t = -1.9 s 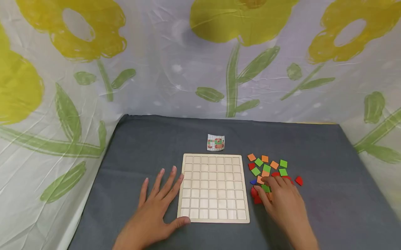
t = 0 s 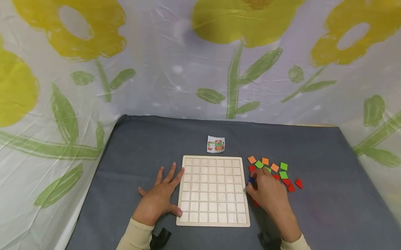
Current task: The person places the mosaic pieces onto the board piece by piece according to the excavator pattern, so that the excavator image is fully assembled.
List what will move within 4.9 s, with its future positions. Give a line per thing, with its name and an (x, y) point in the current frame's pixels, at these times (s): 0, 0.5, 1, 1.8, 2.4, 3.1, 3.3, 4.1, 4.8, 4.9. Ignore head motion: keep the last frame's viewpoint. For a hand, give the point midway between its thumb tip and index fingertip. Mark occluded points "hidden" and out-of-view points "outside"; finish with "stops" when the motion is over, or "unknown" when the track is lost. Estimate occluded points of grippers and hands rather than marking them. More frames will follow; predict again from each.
blue semicircle tile: (251, 180) (240, 179) stops
right hand: (244, 180) (234, 179) (233, 179) (233, 178) (256, 169) (260, 179) (259, 178) (258, 176) stops

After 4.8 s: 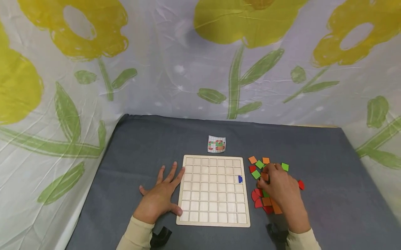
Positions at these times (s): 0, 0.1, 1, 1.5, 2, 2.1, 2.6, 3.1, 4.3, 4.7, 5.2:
orange square tile: (265, 177) (265, 177) (244, 186) (241, 188) stops
right hand: (257, 177) (257, 176) (237, 187) (235, 188) (234, 188) (234, 187) (234, 189) (245, 180) (248, 175) stops

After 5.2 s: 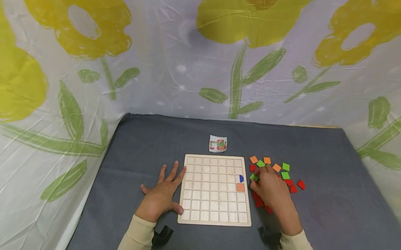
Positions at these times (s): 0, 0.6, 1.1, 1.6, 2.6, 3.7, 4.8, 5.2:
green square tile: (254, 178) (238, 174) (231, 177) stops
green square tile: (268, 167) (268, 167) (268, 167) (268, 167) (268, 167) (267, 168) (262, 174) (245, 177)
right hand: (249, 178) (234, 174) (227, 178) (225, 178) (232, 173) (261, 169) (255, 173) (238, 177)

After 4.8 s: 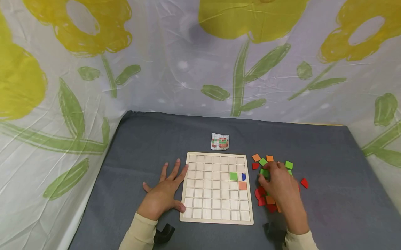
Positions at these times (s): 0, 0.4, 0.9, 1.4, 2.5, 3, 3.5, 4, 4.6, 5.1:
green square tile: (264, 173) (248, 175) (236, 183) stops
green square tile: (284, 188) (284, 188) (284, 188) (284, 188) (284, 188) (284, 188) (283, 187) (282, 187) (278, 185) (240, 180)
right hand: (258, 171) (240, 175) (230, 184) (228, 185) (240, 181) (269, 183) (277, 187) (272, 186) (271, 185) (234, 179)

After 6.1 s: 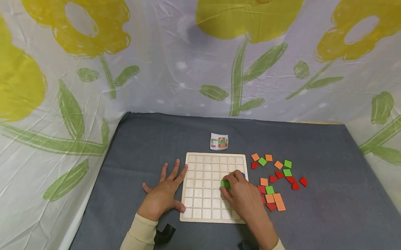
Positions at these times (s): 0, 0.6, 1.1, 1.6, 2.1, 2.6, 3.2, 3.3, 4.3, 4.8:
green square tile: (269, 190) (269, 190) (269, 190) (269, 190) (269, 190) (269, 190) (269, 189) (270, 189) (272, 189) (248, 185)
right hand: (218, 184) (217, 184) (217, 185) (226, 181) (249, 180) (263, 187) (264, 190) (264, 190) (264, 187) (241, 184)

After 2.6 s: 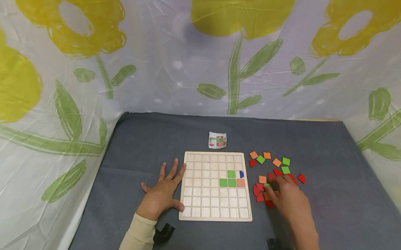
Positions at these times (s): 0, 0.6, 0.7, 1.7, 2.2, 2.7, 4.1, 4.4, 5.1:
green square tile: (267, 186) (268, 186) (268, 186) (271, 186) (247, 183) (217, 182) stops
right hand: (261, 184) (262, 188) (262, 187) (262, 185) (239, 182) (211, 182) (207, 182) stops

